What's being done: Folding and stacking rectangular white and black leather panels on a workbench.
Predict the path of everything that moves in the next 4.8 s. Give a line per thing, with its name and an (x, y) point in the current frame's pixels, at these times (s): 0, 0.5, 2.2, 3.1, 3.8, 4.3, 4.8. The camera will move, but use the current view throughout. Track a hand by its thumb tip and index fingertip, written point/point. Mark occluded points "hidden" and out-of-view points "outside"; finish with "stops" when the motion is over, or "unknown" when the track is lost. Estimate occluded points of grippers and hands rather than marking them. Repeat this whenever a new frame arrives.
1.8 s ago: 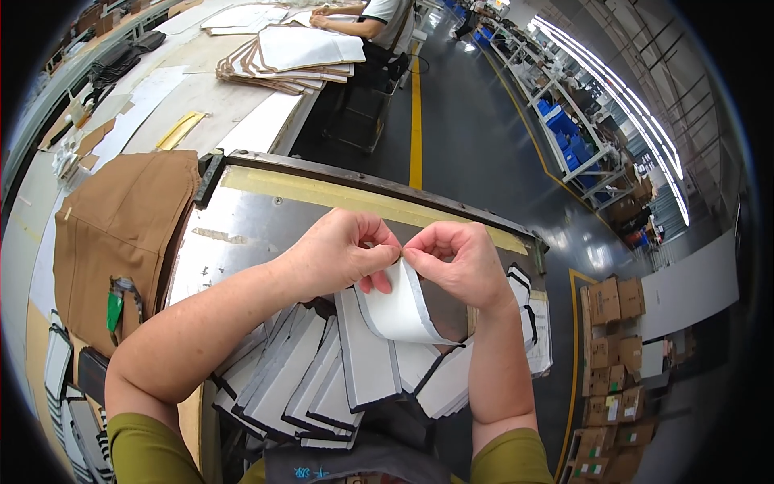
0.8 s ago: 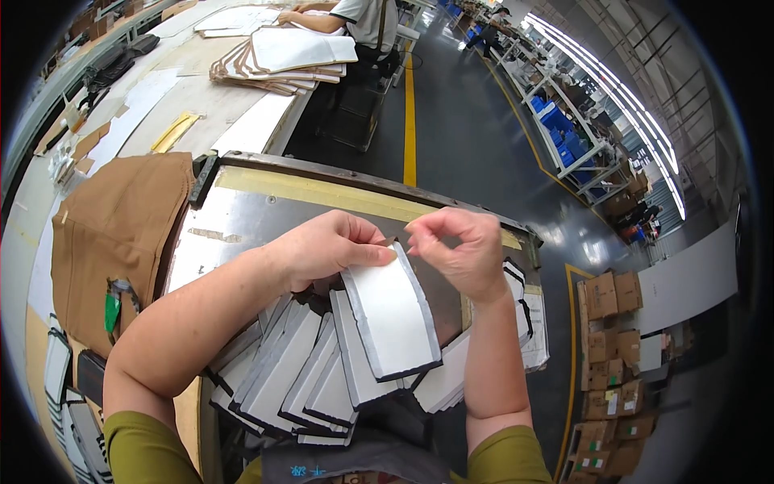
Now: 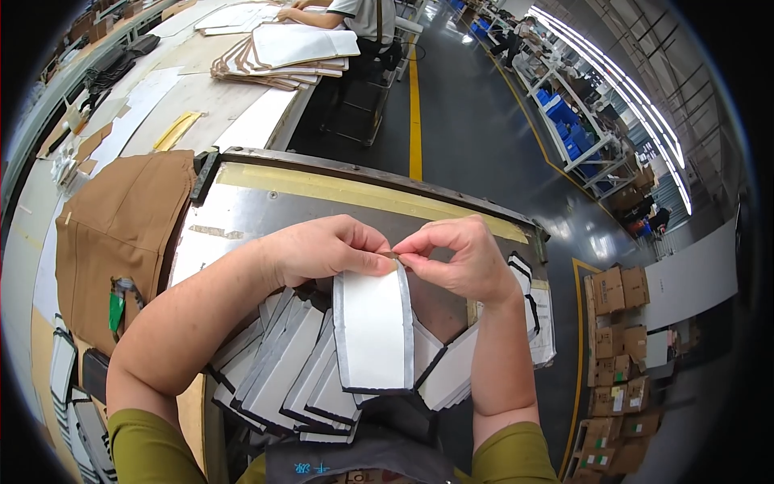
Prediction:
white panel with brown end: (374, 322) (379, 318) (369, 318) (370, 313) (378, 306) (379, 311) (414, 296)
left hand: (395, 267)/(393, 279) (393, 260)/(391, 267) (389, 266)/(384, 274) (391, 256)/(384, 265) (382, 245)/(389, 233) (383, 243)/(380, 240) (392, 234)/(389, 240)
right hand: (409, 260)/(400, 253) (416, 238)/(413, 228) (397, 238)/(399, 249) (409, 250)/(403, 248) (404, 239)/(402, 243) (400, 244)/(399, 247) (407, 240)/(406, 242)

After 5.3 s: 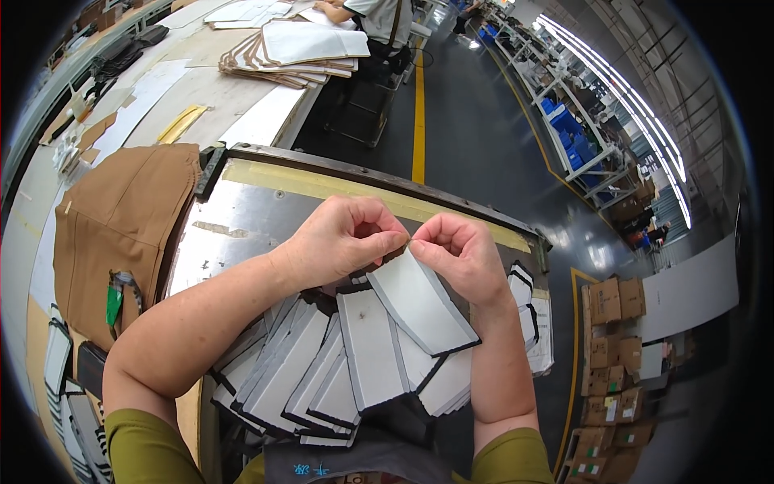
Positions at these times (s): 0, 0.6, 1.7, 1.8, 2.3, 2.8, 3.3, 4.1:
white panel with brown end: (421, 300) (418, 295) (406, 302) (405, 302) (401, 312) (400, 308) (399, 311) (396, 317)
left hand: (402, 238)/(398, 246) (409, 243)/(401, 242) (403, 243)/(404, 250) (401, 243)/(402, 252) (402, 249)/(403, 253) (407, 245)/(408, 248) (404, 252)/(404, 257) (410, 258)/(413, 262)
right hand: (413, 246)/(415, 248) (422, 239)/(421, 239) (421, 240)/(421, 239) (421, 244)/(425, 243) (423, 231)/(428, 232) (428, 240)/(424, 236) (418, 242)/(424, 242) (417, 254)/(421, 256)

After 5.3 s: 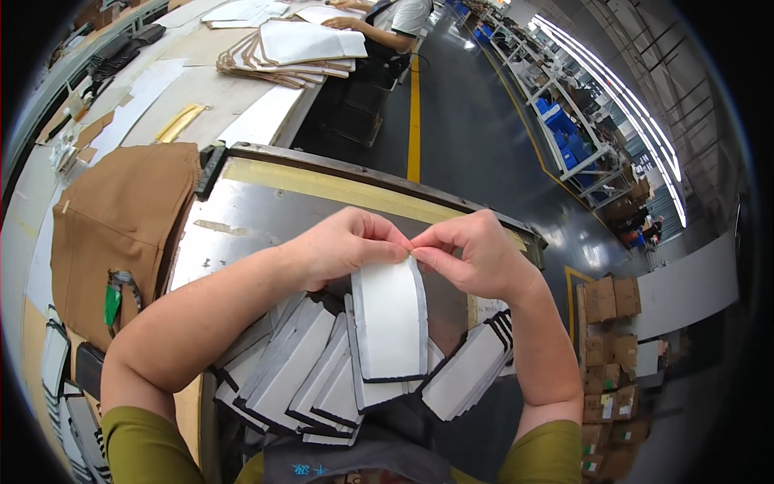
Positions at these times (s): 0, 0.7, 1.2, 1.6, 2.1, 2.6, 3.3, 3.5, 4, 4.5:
white panel with brown end: (392, 317) (390, 318) (391, 321) (392, 310) (403, 302) (402, 307) (403, 306) (404, 304) (417, 297) (419, 295)
left hand: (406, 253)/(408, 255) (408, 256)/(410, 262) (405, 263)/(404, 271) (400, 249)/(389, 252) (397, 240)/(397, 246) (405, 240)/(397, 252) (411, 239)/(394, 246) (408, 240)/(390, 252) (405, 250)/(396, 251) (410, 242)/(402, 255)
right hand: (428, 251)/(419, 250) (418, 256)/(410, 254) (415, 253)/(414, 254) (411, 253)/(409, 254) (420, 242)/(412, 243) (412, 247)/(409, 248) (414, 246)/(408, 248) (418, 245)/(411, 249) (423, 234)/(426, 240) (437, 229)/(430, 231)

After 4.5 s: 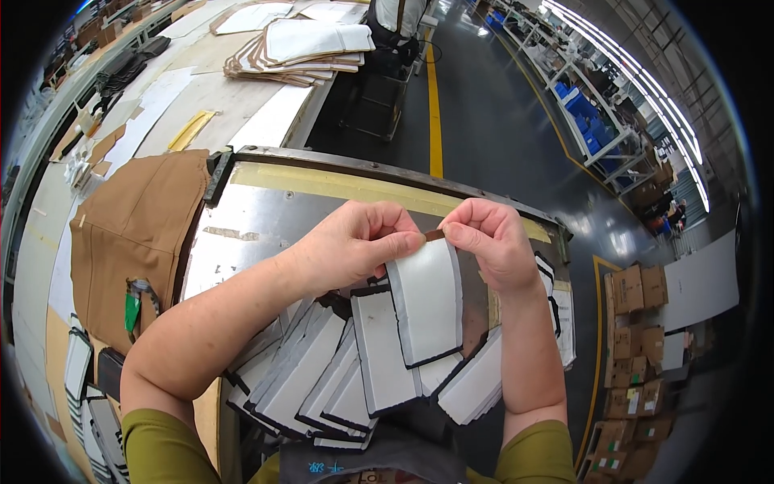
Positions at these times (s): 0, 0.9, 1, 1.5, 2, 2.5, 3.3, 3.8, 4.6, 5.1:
white panel with brown end: (427, 299) (425, 353) (425, 374) (394, 380) (340, 330) (350, 342) stops
white and black leather panel: hidden hidden hidden (477, 367) (465, 360) (464, 364) (518, 321) (638, 189) (393, 229) (396, 216)
white and black leather panel: hidden hidden hidden hidden hidden hidden hidden (501, 345) (468, 370) (468, 370)
fanned pile of white panels: (323, 367) (323, 367) (323, 367) (374, 364) (336, 322) (321, 343) stops
stack of black-edged white panels: (474, 380) (474, 380) (474, 380) (499, 375) (487, 361) (484, 365) (494, 372) (511, 354) (476, 374) (476, 374)
left hand: (420, 239)/(414, 254) (418, 247)/(411, 251) (408, 260)/(396, 261) (377, 318)/(409, 308) (353, 341)/(393, 316) (366, 290)/(400, 283) (452, 395)/(465, 379) (480, 398)/(489, 348) (355, 223)/(375, 194) (357, 225)/(374, 199)
right hand: (449, 225)/(443, 226) (462, 244)/(466, 240) (459, 258)/(465, 252) (500, 402)/(496, 358) (437, 408)/(451, 343) (464, 397)/(461, 354) (509, 333)/(496, 319) (630, 184)/(619, 184) (402, 224)/(384, 202) (412, 248)/(386, 212)

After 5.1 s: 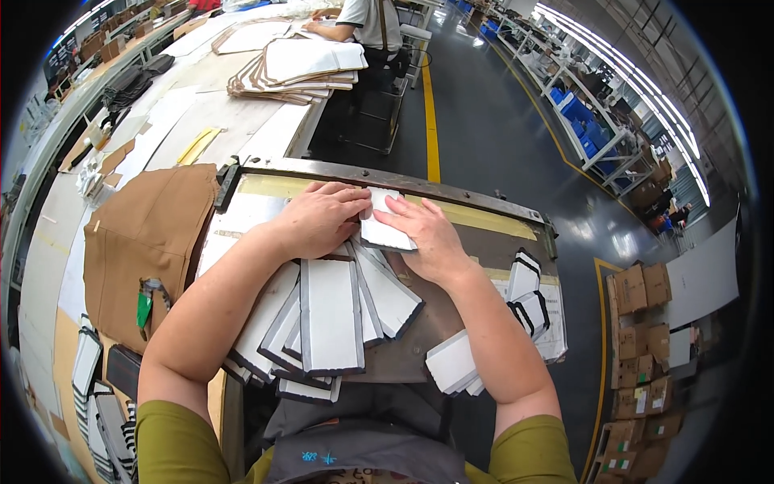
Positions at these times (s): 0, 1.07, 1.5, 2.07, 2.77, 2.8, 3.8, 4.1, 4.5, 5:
white and black leather panel: (387, 219) (385, 229) (394, 187) (373, 206) (383, 221) (383, 220) (389, 224) (368, 307) (358, 313) (358, 313)
white and black leather panel: (456, 358) (456, 358) (456, 358) (456, 358) (456, 358) (456, 358) (456, 358) (456, 358) (456, 358) (463, 343)
left hand: (352, 227)/(367, 204) (350, 221)/(360, 214) (371, 211)/(382, 183) (343, 215)/(373, 203) (352, 222)/(374, 211) (353, 221)/(374, 211) (357, 223)/(377, 219) (314, 276)/(351, 285) (374, 369)/(405, 369) (443, 338)/(473, 326)
right hand: (403, 249)/(378, 215) (398, 230)/(394, 211) (410, 220)/(408, 214) (379, 244)/(367, 226) (398, 246)/(380, 213) (399, 244)/(380, 212) (409, 231)/(403, 210) (460, 236)/(450, 200) (461, 374)/(461, 336) (449, 374)/(465, 319)

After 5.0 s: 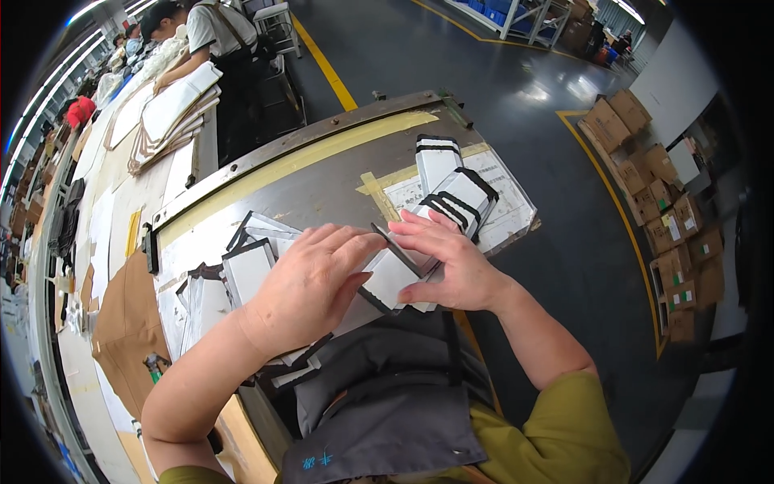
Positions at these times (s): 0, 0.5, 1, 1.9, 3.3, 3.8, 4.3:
white and black leather panel: (389, 269) (528, 56) (281, 201) (288, 211) (271, 194) (275, 200) (275, 206)
stack of black-edged white panels: (433, 242) (432, 245) (408, 282) stops
left hand: (357, 276)/(378, 249) (391, 301)/(407, 281) (254, 217)/(262, 197) (260, 223)/(265, 200) (256, 217)/(272, 194) stops
right hand: (399, 306)/(392, 242) (519, 48)/(517, 83) (297, 210)/(272, 194) (294, 203)/(275, 198) (296, 199)/(270, 183) (306, 201)/(273, 188) (293, 203)/(270, 188)

